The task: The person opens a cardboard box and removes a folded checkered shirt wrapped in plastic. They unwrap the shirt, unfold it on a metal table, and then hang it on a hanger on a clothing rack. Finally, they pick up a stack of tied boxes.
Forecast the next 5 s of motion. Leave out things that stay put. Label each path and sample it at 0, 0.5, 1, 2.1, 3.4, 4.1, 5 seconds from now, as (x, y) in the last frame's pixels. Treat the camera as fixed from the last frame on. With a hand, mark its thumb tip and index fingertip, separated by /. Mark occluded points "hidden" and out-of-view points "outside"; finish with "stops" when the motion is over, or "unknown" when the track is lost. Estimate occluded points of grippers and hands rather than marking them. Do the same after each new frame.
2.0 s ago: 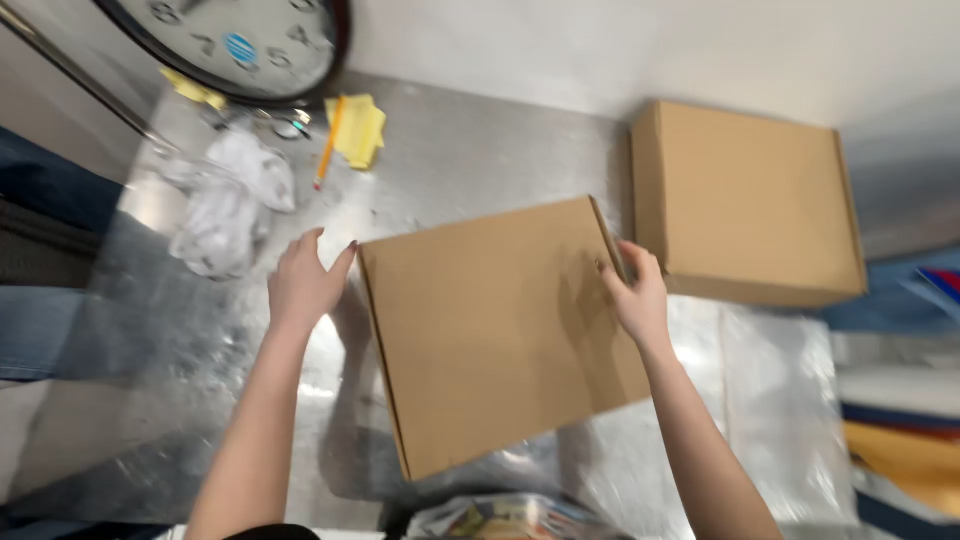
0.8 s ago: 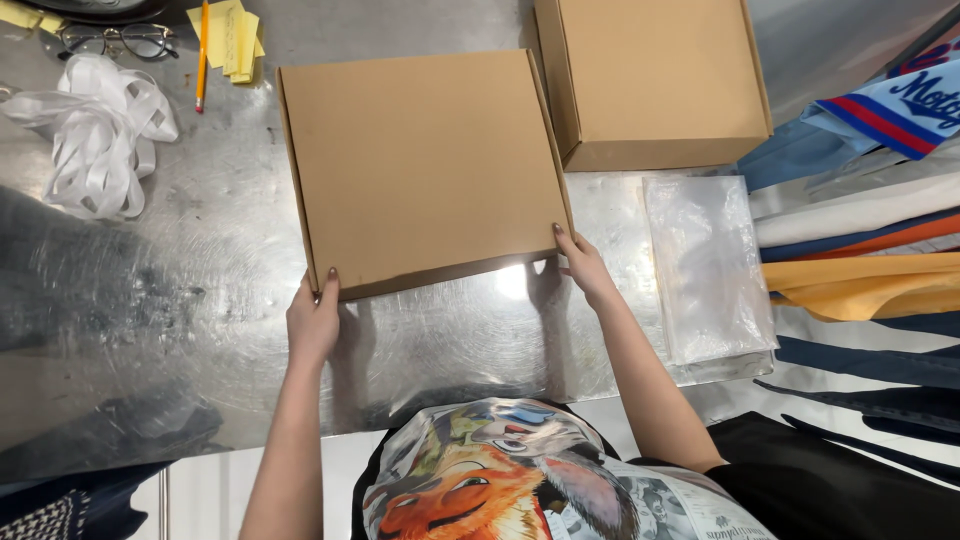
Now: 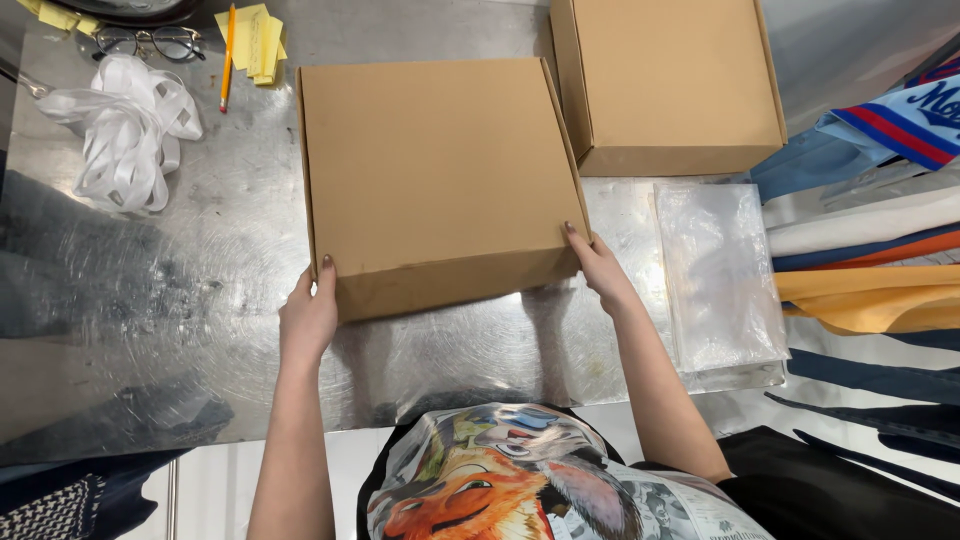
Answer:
brown cardboard box: (441, 183) (444, 182) (434, 118) (438, 102) stops
checkered shirt in a clear plastic bag: hidden hidden (424, 201) (424, 201) (459, 184) (273, 166) (132, 361)
left hand: (330, 255)/(314, 269) (323, 248)/(317, 301) (203, 47)/outside (329, 102)/(303, 73) (418, 171)/(387, 184) (192, 225)/(171, 224) (131, 430)/(46, 467)
right hand: (562, 221)/(579, 230) (553, 241)/(571, 238) (624, 58)/outside (502, 145)/(513, 114) (507, 157)/(535, 151) (361, 85)/(382, 17) (216, 327)/(198, 283)

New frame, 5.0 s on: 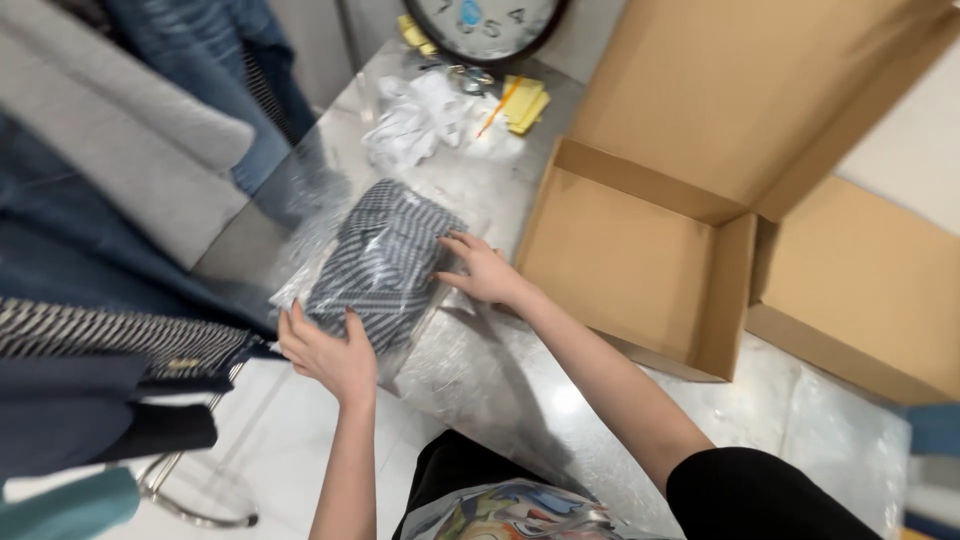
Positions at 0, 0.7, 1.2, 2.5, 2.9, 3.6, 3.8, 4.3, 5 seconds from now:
brown cardboard box: (667, 210) (681, 198) (660, 178) (678, 287) (645, 287) (647, 284) (689, 271) (803, 215) (747, 210)
checkered shirt in a clear plastic bag: (381, 267) (443, 256) stops
left hand: (348, 313)/(295, 304) (594, 182)/(573, 145) (606, 61)/(580, 81) (554, 311)/(557, 251) (498, 352)/(539, 300) (543, 288)/(516, 262) (557, 252)/(548, 220) (624, 127)/(619, 106) (614, 137)/(601, 134)
right hand: (436, 276)/(438, 240) (782, 242)/(813, 227) (831, 143)/(825, 164) (794, 387)/(828, 360) (735, 443)/(752, 383) (765, 374)/(769, 363) (838, 376)/(835, 350) outside (941, 306)/(915, 298)

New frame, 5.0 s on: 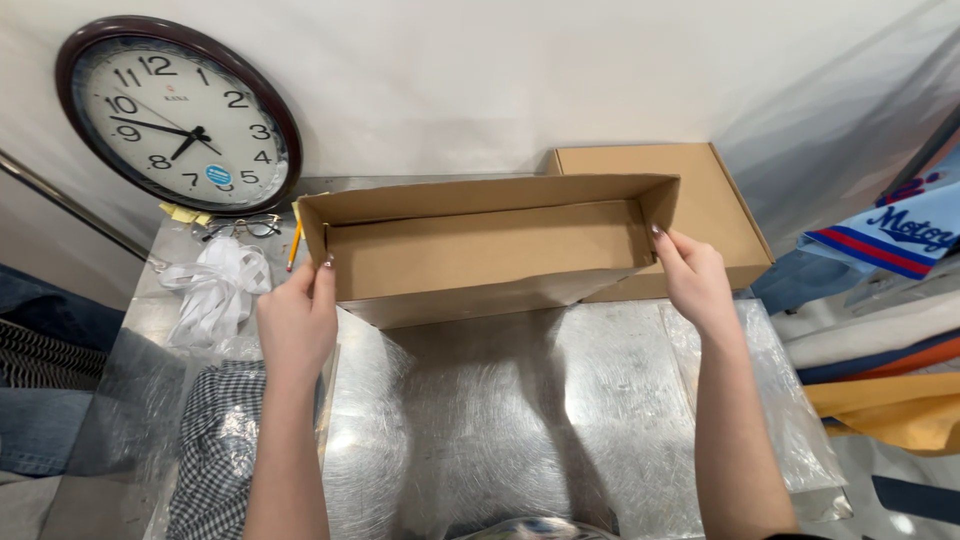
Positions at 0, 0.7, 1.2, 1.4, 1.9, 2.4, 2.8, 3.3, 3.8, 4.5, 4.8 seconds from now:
brown cardboard box: (483, 252) (492, 265) (486, 257) (489, 268) (477, 311) stops
left hand: (325, 266)/(324, 262) (290, 218)/(316, 225) (346, 262)/(305, 240) (346, 290)/(307, 263) (391, 385)/(352, 363) (453, 351)/(421, 319) (462, 326)/(433, 297) stops
right hand: (662, 240)/(649, 239) (677, 182)/(669, 197) (608, 249)/(647, 192) (622, 272)/(662, 214) (589, 350)/(620, 305) (513, 337)/(533, 305) (488, 320)/(508, 286) stops

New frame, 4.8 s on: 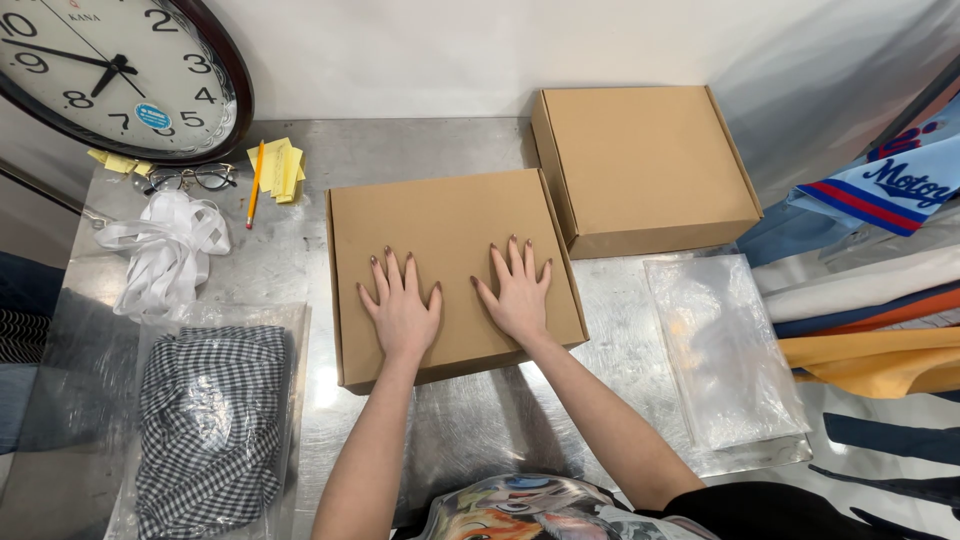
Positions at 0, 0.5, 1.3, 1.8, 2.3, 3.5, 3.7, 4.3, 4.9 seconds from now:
brown cardboard box: (453, 278) (453, 278) (453, 278) (453, 278) (453, 278) (493, 191) (604, 181) (679, 164) (670, 136)
left hand: (436, 288)/(410, 258) (436, 288)/(410, 258) (436, 288)/(410, 258) (436, 288)/(409, 258) (424, 295)/(393, 267) (386, 288)/(367, 257) (507, 238)/(478, 210) (623, 203)/(587, 185) (472, 286)/(456, 272)

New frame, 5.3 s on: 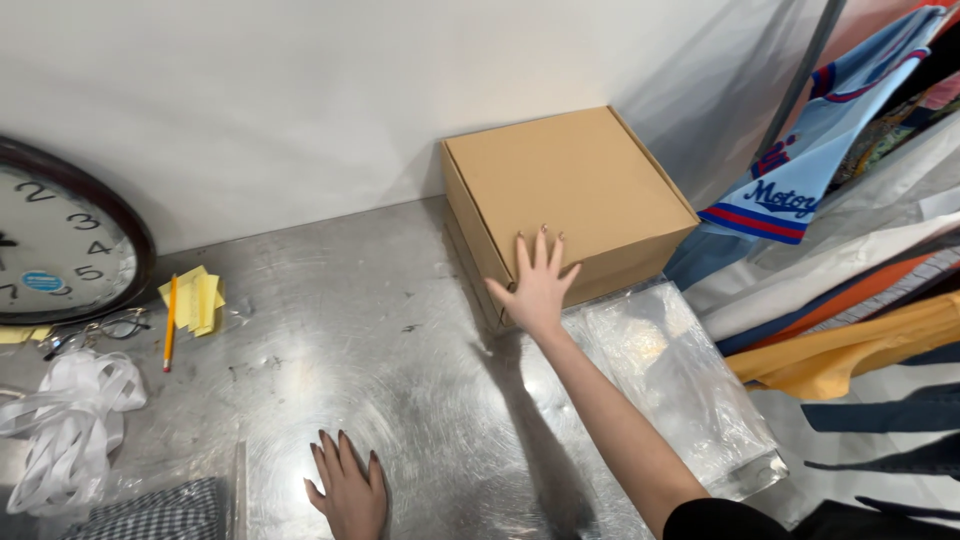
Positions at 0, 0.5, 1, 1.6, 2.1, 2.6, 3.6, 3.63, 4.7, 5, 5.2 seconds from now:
checkered shirt in a clear plastic bag: (153, 513) (153, 513) (153, 513) outside outside (317, 538) (324, 436) (324, 444) (341, 462) (318, 470) (331, 442)
left hand: (372, 457)/(342, 433) (366, 459)/(337, 434) (252, 521)/(222, 505) outside outside (394, 474)/(370, 476) (285, 512)/(263, 506) (284, 518)/(260, 513) (308, 519)/(287, 508) (371, 470)/(349, 474) (370, 436)/(341, 434)
right hand: (487, 276)/(522, 232) (497, 273)/(527, 237) (484, 275)/(511, 242) (307, 479)/(305, 426) (316, 482)/(344, 441) (386, 438)/(417, 417) (399, 401)/(381, 380) (399, 412)/(381, 391) (401, 390)/(423, 349) (407, 389)/(431, 362) (413, 379)/(438, 357)

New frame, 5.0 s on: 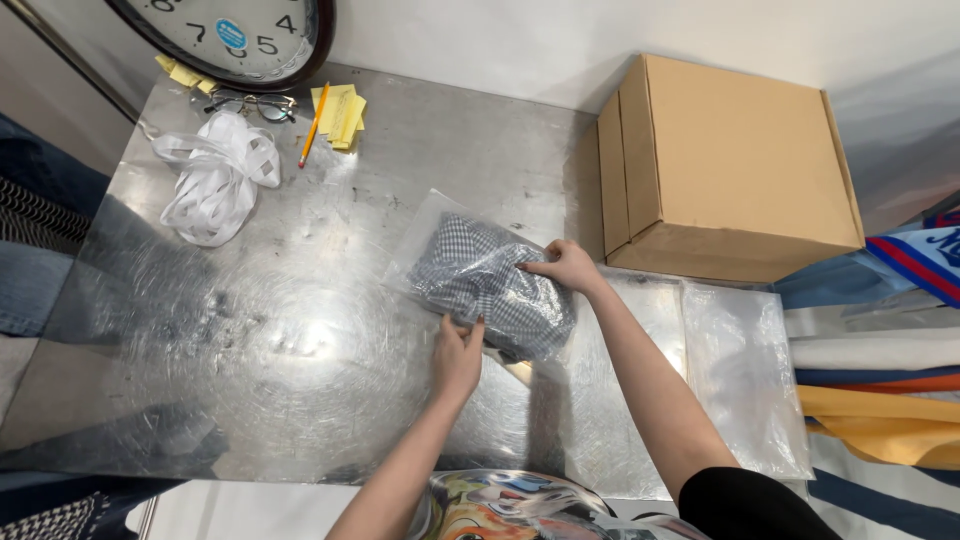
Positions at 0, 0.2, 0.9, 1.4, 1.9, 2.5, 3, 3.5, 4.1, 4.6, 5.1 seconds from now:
checkered shirt in a clear plastic bag: (489, 282) (495, 274) (523, 231) (524, 226) (517, 242) (513, 250) (510, 253) stops
left hand: (481, 318)/(449, 316) (481, 292)/(448, 281) (514, 254)/(482, 237) (397, 273)/(405, 272) (357, 323)/(373, 331) (356, 359)/(368, 357) (371, 361)/(374, 357) (378, 362)/(378, 360) (374, 364)/(374, 359) (379, 373)/(383, 369) (378, 353)/(377, 336)
right hand: (520, 270)/(543, 258) (528, 264)/(549, 257) (562, 231)/(581, 232) (477, 289)/(469, 281) (415, 373)/(416, 328) (371, 401)/(381, 358) (369, 398)/(383, 365) (385, 381)/(382, 365) (392, 371)/(381, 363) (385, 363)/(399, 357) (388, 357)/(410, 374)

